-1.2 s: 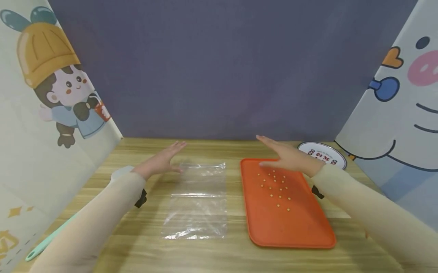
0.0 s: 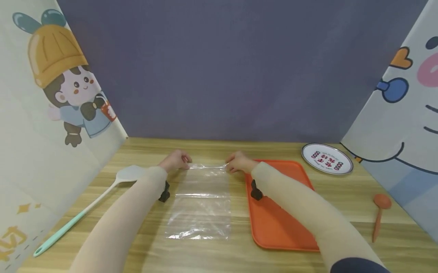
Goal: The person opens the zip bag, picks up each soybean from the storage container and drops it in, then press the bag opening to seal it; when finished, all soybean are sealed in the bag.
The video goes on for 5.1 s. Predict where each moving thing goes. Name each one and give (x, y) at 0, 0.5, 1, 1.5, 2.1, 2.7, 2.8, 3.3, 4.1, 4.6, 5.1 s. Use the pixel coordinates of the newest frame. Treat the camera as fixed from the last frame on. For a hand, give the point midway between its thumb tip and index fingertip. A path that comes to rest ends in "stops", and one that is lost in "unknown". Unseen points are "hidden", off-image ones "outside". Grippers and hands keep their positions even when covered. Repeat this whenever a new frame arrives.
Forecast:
clear plastic zip bag: (201, 200) (204, 194) (204, 191) (204, 192) (206, 197) (206, 196) (206, 196) (206, 195) (210, 194) (219, 199) (215, 197)
left hand: (191, 167) (190, 160) (185, 156) (203, 156) (209, 160) (212, 159) (212, 160) (213, 161) (218, 177) (222, 188) (216, 176)
right hand: (227, 167) (229, 162) (229, 157) (230, 159) (229, 160) (213, 158) (213, 159) (215, 160) (218, 154) (219, 153) (220, 157)

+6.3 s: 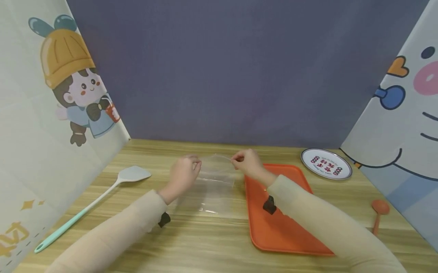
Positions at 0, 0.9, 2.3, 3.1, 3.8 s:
small yellow soybean: hidden hidden (277, 174) (277, 172) (244, 160)
left hand: (202, 164) (199, 174) (202, 170) stops
right hand: (233, 163) (232, 174) (280, 176) (278, 171) (245, 160)

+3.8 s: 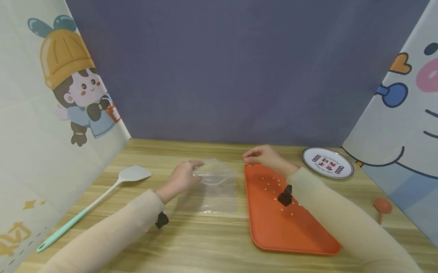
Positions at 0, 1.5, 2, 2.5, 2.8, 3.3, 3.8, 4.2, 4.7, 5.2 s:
small yellow soybean: (263, 178) (263, 178) (263, 178) (262, 177) (262, 176) (257, 164) (236, 160) (219, 160) hidden hidden
right hand: (246, 160) (252, 160) (265, 174) (264, 179) (264, 177) (260, 165) (238, 161) (220, 162) (222, 157) (249, 159)

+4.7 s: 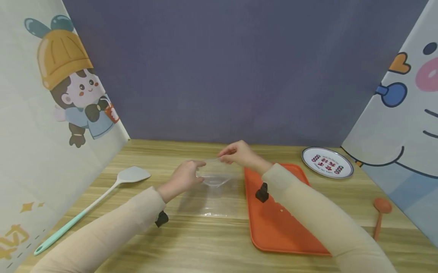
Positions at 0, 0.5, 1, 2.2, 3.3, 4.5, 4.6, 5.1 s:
small yellow soybean: (273, 178) (273, 178) (273, 178) (274, 174) (235, 159) hidden hidden hidden
right hand: (222, 158) (249, 159) (272, 169) (275, 174) (236, 160) (237, 163) (243, 162) (275, 167)

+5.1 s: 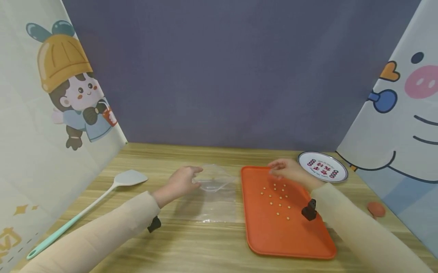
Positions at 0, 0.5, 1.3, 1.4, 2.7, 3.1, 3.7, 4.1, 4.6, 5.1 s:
small yellow soybean: (285, 185) (285, 185) (285, 186) (285, 185) (261, 164) (237, 163) (217, 167) hidden hidden hidden
right hand: (271, 170) (286, 183) (287, 188) (288, 188) (262, 164) (239, 164) (217, 169) (225, 166) (255, 165) (273, 171)

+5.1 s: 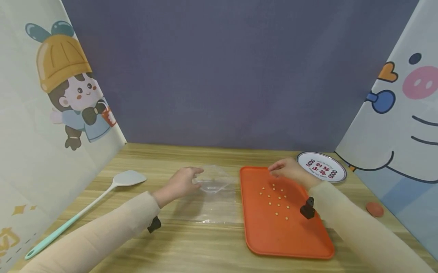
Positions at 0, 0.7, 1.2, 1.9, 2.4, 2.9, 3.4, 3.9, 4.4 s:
small yellow soybean: (274, 185) (274, 185) (273, 184) (260, 167) (235, 165) (215, 165) hidden hidden hidden
right hand: (272, 172) (276, 186) (276, 185) (263, 169) (236, 167) (217, 168) (217, 168) (228, 164) (258, 170)

